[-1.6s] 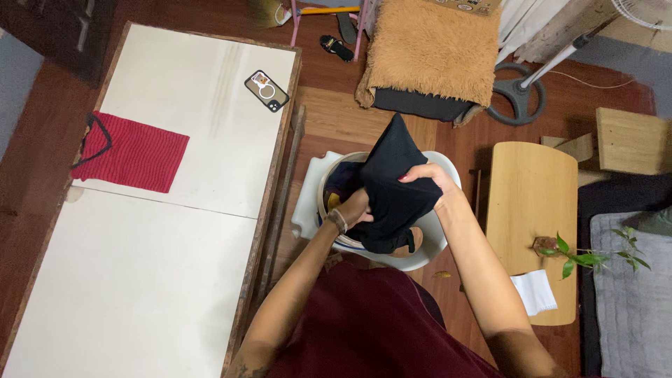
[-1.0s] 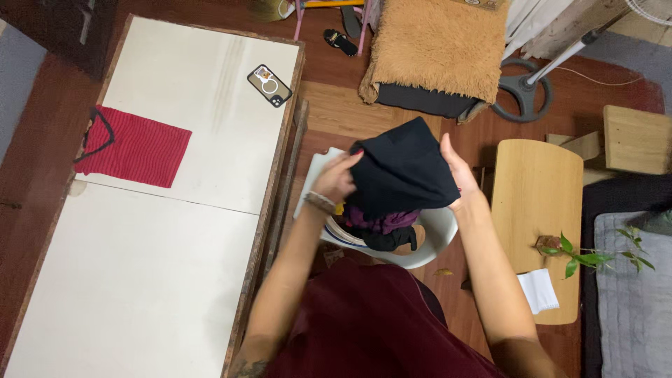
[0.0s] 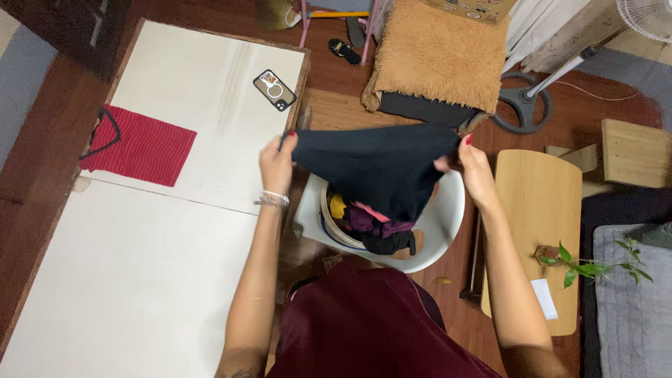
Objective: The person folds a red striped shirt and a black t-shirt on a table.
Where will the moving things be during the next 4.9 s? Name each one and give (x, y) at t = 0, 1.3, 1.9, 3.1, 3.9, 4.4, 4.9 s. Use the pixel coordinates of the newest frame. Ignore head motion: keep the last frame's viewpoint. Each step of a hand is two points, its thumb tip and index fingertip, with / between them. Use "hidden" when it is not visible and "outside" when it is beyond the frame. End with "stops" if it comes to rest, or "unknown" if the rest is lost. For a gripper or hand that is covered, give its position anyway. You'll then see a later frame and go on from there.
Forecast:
black t-shirt with pink print: (378, 166) (339, 177) (341, 180) (360, 169) (334, 157) (317, 177) (139, 300)
left hand: (302, 139)/(302, 147) (368, 174)/(342, 146) (373, 177)/(376, 183) (360, 169)/(361, 157) (317, 161)/(299, 127) (272, 176)/(250, 136) (117, 335)/(61, 326)
right hand: (467, 134)/(442, 156) (366, 197)/(355, 184) (366, 177)/(377, 173) (372, 149)/(366, 147) (386, 148)/(379, 162) (454, 148)/(425, 140) (170, 185)/(146, 159)

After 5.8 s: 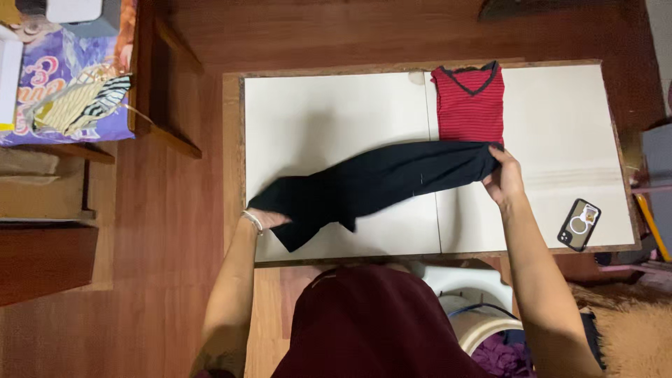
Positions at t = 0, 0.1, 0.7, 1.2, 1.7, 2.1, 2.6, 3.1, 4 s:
black t-shirt with pink print: (362, 186) (362, 190) (344, 120) (344, 173) (346, 181) (336, 178) (323, 183) (317, 179) (352, 157)
left hand: (299, 205)/(302, 192) (295, 194)/(297, 180) (209, 109)/(227, 106) (270, 215)/(266, 205) (252, 219)/(253, 221) (359, 223)/(353, 214) (390, 173)/(391, 180) (356, 152)/(362, 126) (269, 130)/(280, 106)
right hand: (494, 145)/(486, 136) (490, 145)/(483, 139) (558, 93)/(551, 96) (456, 202)/(464, 203) (472, 203)/(474, 211) (420, 214)/(421, 212) (394, 192)/(389, 183) (389, 164)/(398, 152) (452, 141)/(455, 135)

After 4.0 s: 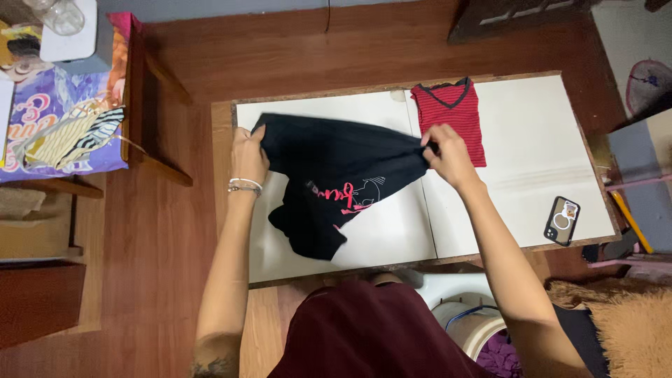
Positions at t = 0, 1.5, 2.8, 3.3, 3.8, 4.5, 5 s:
black t-shirt with pink print: (336, 170) (338, 156) (346, 146) (378, 127) (460, 133) (293, 165) (314, 194)
left hand: (255, 149)/(265, 126) (207, 118)/(236, 103) (192, 119)/(181, 118) (230, 76)/(213, 70) (260, 45)/(282, 29) (316, 242)/(322, 226) (417, 244)/(421, 239)
right hand: (428, 150)/(430, 144) (440, 139)/(436, 130) (497, 96)/(517, 103) (570, 86)/(609, 60) outside (412, 63)/(410, 57) (419, 150)/(410, 149)

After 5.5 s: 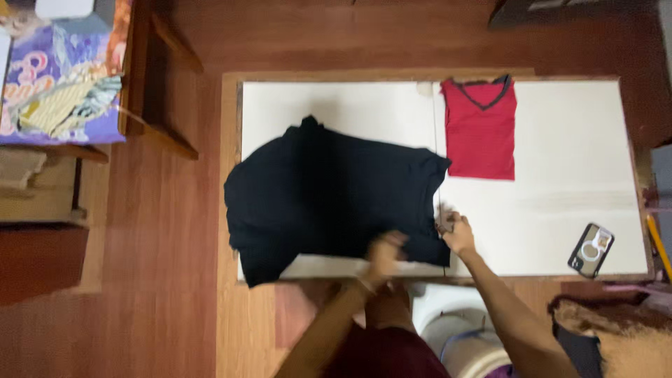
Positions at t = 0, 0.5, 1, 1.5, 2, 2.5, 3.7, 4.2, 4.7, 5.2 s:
black t-shirt with pink print: (331, 202) (332, 193) (341, 184) (338, 193) (343, 195) (344, 203) (341, 202) (334, 202) (333, 181) (334, 180)
left hand: (398, 252)/(399, 238) (261, 232)/(226, 218) (260, 226)/(259, 219) (256, 242)/(256, 254) (250, 246)/(252, 246) (237, 241)/(234, 245) (252, 254)/(252, 263) (248, 252)/(247, 259) (225, 206)/(225, 211) (235, 215)/(230, 218)
right hand: (436, 224)/(447, 210) (429, 245)/(450, 236) (454, 224)/(465, 217) (452, 240)/(460, 241) (467, 239)/(471, 239) (480, 235)/(477, 236) (462, 243)/(462, 242) (455, 242)/(454, 231) (425, 193)/(430, 190) (432, 207)/(434, 207)

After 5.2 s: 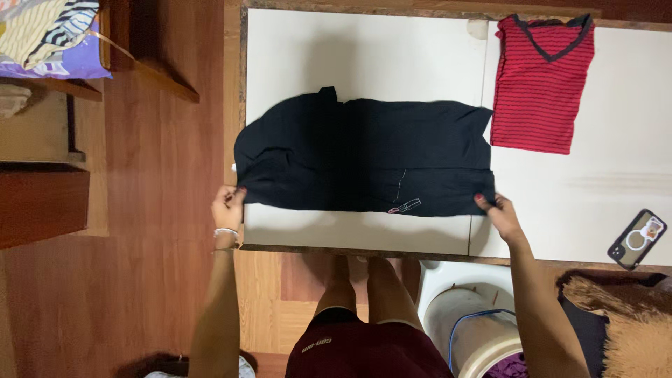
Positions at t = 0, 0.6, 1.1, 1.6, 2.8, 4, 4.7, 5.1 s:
black t-shirt with pink print: (360, 158) (368, 167) (380, 177) (383, 160) (380, 187) (372, 183) stops
left hand: (243, 190)/(238, 193) (218, 188)/(221, 198) (227, 184)/(232, 168) (176, 134)/(181, 110) (240, 243)/(254, 230) (299, 175)/(289, 156) (295, 177)/(286, 170) (283, 223)/(288, 209)
right hand: (474, 199)/(475, 197) (537, 167)/(527, 173) (554, 189)/(551, 178) (609, 148)/(614, 140) (505, 236)/(508, 229) (445, 204)/(448, 195) (326, 187)/(329, 176) (337, 217)/(330, 212)

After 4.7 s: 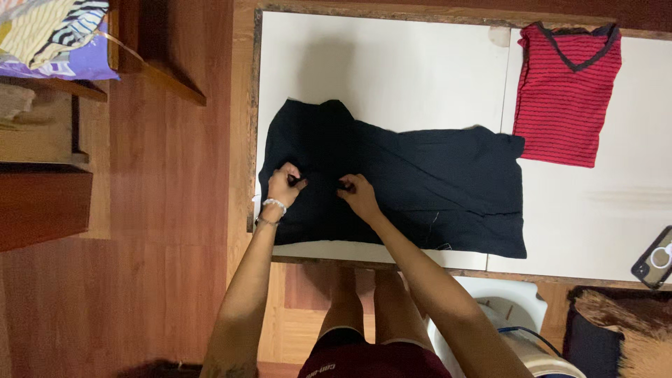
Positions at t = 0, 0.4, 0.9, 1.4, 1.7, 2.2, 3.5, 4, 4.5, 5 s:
black t-shirt with pink print: (388, 187) (388, 187) (388, 188) (388, 188) (391, 190) (397, 190) (400, 216) (393, 214) (386, 213) (388, 209)
left hand: (307, 181)/(299, 174) (294, 227)/(299, 213) (323, 232)/(319, 206) (313, 178)/(303, 160) (309, 116)/(279, 101) (304, 106)/(301, 103) (303, 208)/(291, 200) (271, 163)/(268, 164) (272, 165)/(271, 157) (269, 174)/(260, 169)
right hand: (337, 192)/(341, 182) (349, 223)/(342, 218) (341, 235)/(336, 208) (420, 179)/(424, 159) (484, 150)/(494, 119) (473, 166)/(475, 156) (484, 205)/(509, 197) (528, 198)/(530, 196) (500, 188)/(522, 187) (521, 184)/(532, 187)

